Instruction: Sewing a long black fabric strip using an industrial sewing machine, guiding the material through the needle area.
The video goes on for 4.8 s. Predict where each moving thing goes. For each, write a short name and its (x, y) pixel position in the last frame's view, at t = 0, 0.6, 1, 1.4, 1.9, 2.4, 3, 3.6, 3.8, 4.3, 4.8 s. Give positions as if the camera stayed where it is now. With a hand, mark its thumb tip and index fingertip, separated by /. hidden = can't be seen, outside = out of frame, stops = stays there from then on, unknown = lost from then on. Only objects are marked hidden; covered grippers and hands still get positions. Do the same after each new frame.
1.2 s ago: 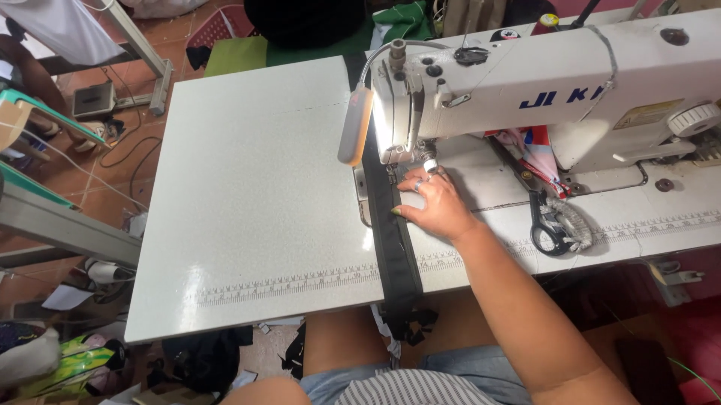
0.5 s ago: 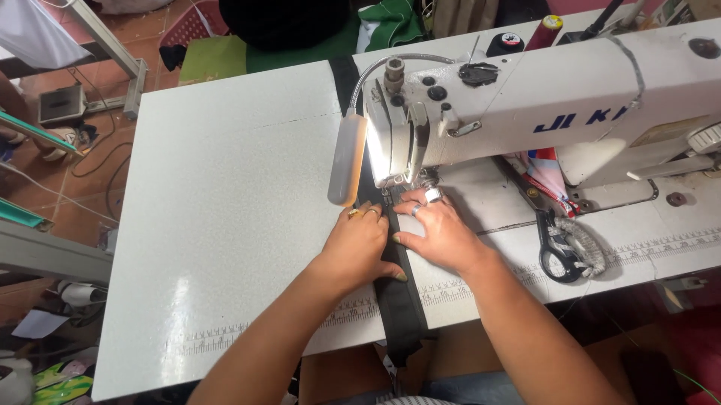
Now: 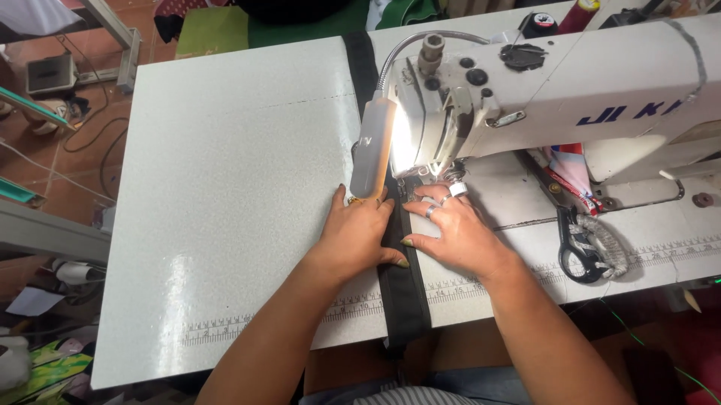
left hand: (400, 265)/(390, 201) (399, 251)/(385, 191) (411, 246)/(384, 189) (421, 260)/(396, 203) (398, 244)/(385, 190) (391, 228)/(389, 188) (405, 232)/(380, 185) (405, 241)/(390, 191) (396, 234)/(383, 185) (394, 225)/(386, 186) (415, 239)/(376, 187)
right hand: (406, 239)/(406, 211) (402, 240)/(403, 211) (414, 226)/(409, 206) (417, 218)/(416, 201) (405, 240)/(407, 214) (400, 240)/(404, 219) (420, 222)/(414, 204) (412, 232)/(408, 205) (405, 239)/(406, 211) (404, 238)/(405, 220) (425, 222)/(416, 203)

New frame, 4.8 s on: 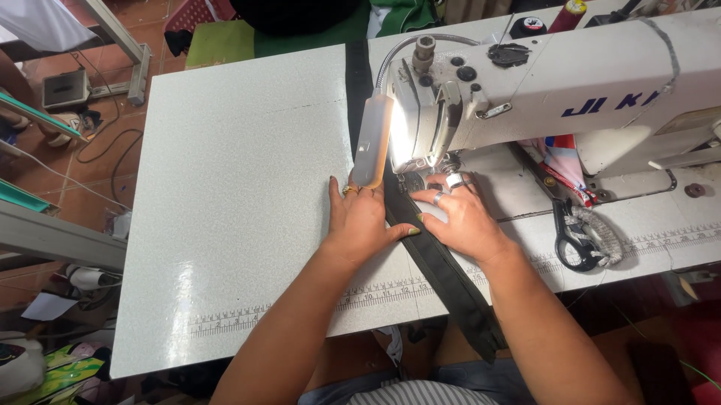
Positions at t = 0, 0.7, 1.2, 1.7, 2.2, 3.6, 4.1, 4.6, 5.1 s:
long black fabric strip: (393, 197) (388, 192) (392, 192) (393, 188) (390, 189) (365, 137) (364, 133) (361, 115) (361, 112)
left hand: (415, 231)/(377, 183) (389, 202)/(363, 185) (391, 215)/(389, 187) (408, 226)/(383, 185) (405, 216)/(375, 172) (405, 222)/(393, 174) (406, 234)/(387, 180) (394, 219)/(379, 191) (390, 210)/(387, 181)
right hand: (425, 216)/(416, 198) (417, 230)/(412, 209) (401, 238)/(402, 215) (420, 220)/(414, 204) (421, 219)/(414, 201) (417, 220)/(407, 200) (416, 224)/(409, 203) (407, 228)/(406, 212) (400, 231)/(403, 215)

